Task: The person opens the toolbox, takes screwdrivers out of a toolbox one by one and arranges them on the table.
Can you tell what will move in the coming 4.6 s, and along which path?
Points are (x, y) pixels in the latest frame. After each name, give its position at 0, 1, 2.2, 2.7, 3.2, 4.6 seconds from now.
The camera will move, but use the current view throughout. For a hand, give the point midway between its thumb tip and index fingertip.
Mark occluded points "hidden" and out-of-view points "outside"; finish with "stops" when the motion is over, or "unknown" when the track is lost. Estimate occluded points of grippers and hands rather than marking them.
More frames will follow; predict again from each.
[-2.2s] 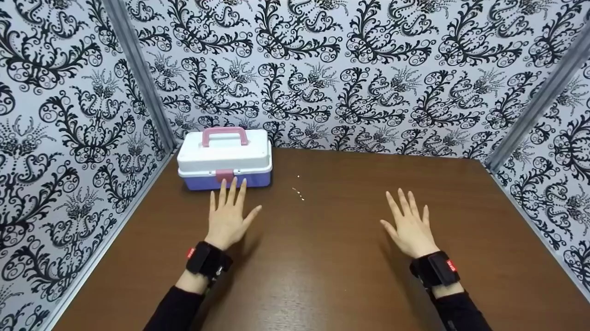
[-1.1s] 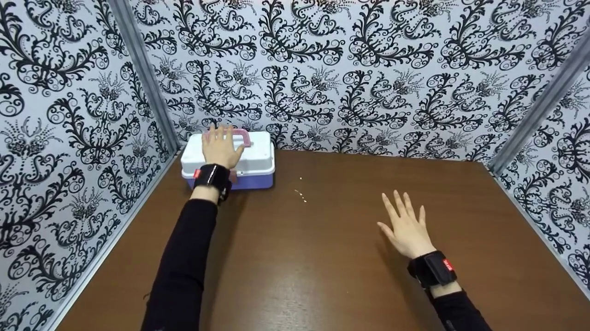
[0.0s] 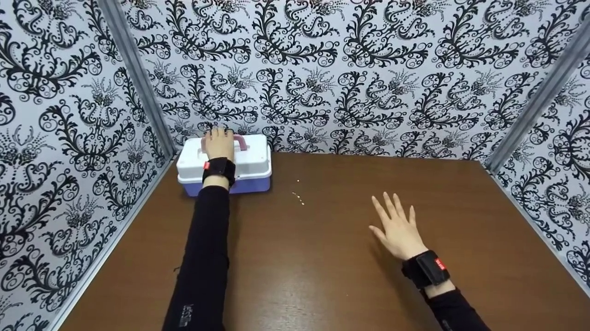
white and purple toolbox with pink handle: (226, 166) (228, 167) (246, 189) (255, 200) (274, 211) (295, 215)
left hand: (230, 137) (232, 147) (253, 159) (257, 173) (277, 182) (296, 187)

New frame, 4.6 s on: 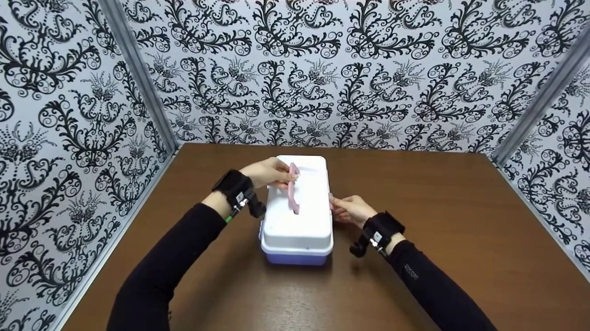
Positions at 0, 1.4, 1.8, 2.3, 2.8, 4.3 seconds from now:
white and purple toolbox with pink handle: (298, 211) (298, 211) (298, 211) (297, 211) (297, 209) (281, 208)
left hand: (299, 182) (299, 181) (299, 182) (299, 181) (292, 177) (224, 177)

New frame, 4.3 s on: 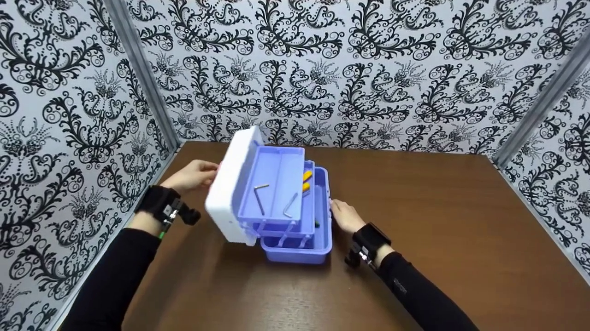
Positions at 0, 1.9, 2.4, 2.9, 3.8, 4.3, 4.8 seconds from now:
right hand: (331, 209) (331, 208) (331, 209) (331, 209) (288, 193) (274, 193) (272, 193)

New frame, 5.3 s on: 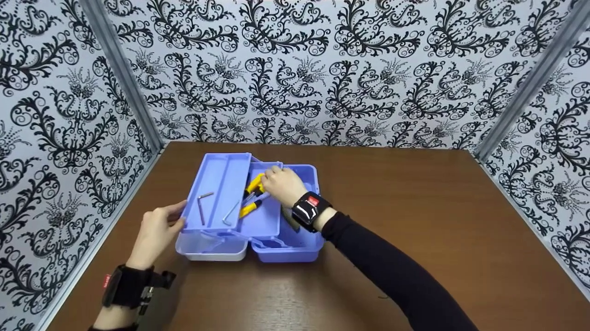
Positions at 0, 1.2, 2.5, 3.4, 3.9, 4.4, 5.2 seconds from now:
yellow-handled screwdriver: (261, 188) (349, 182) (366, 210) stops
right hand: (270, 184) (353, 194) (369, 218) (368, 186) (342, 177) (307, 178) (265, 189)

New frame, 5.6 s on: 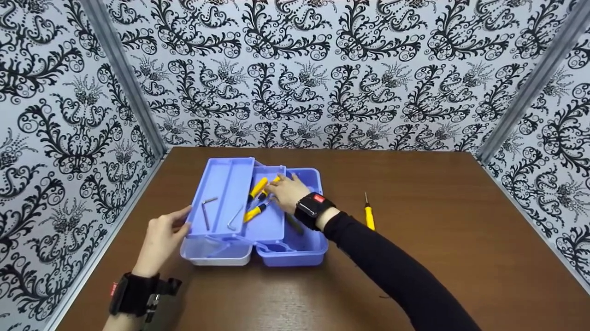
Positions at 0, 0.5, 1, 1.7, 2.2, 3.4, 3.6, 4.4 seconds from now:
yellow-handled screwdriver: (267, 188) (265, 198) (266, 208) (268, 202) (290, 198) (362, 198) (376, 204) (381, 215)
right hand: (269, 196) (267, 199) (268, 203) (272, 197) (296, 196) (365, 205) (379, 210) (383, 218)

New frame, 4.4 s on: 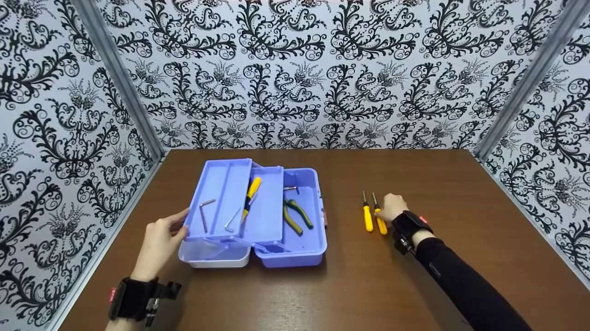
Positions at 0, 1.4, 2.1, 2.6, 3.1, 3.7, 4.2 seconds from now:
right hand: (382, 217) (384, 191) (351, 177) (305, 187) (265, 216) (250, 229) (253, 226)

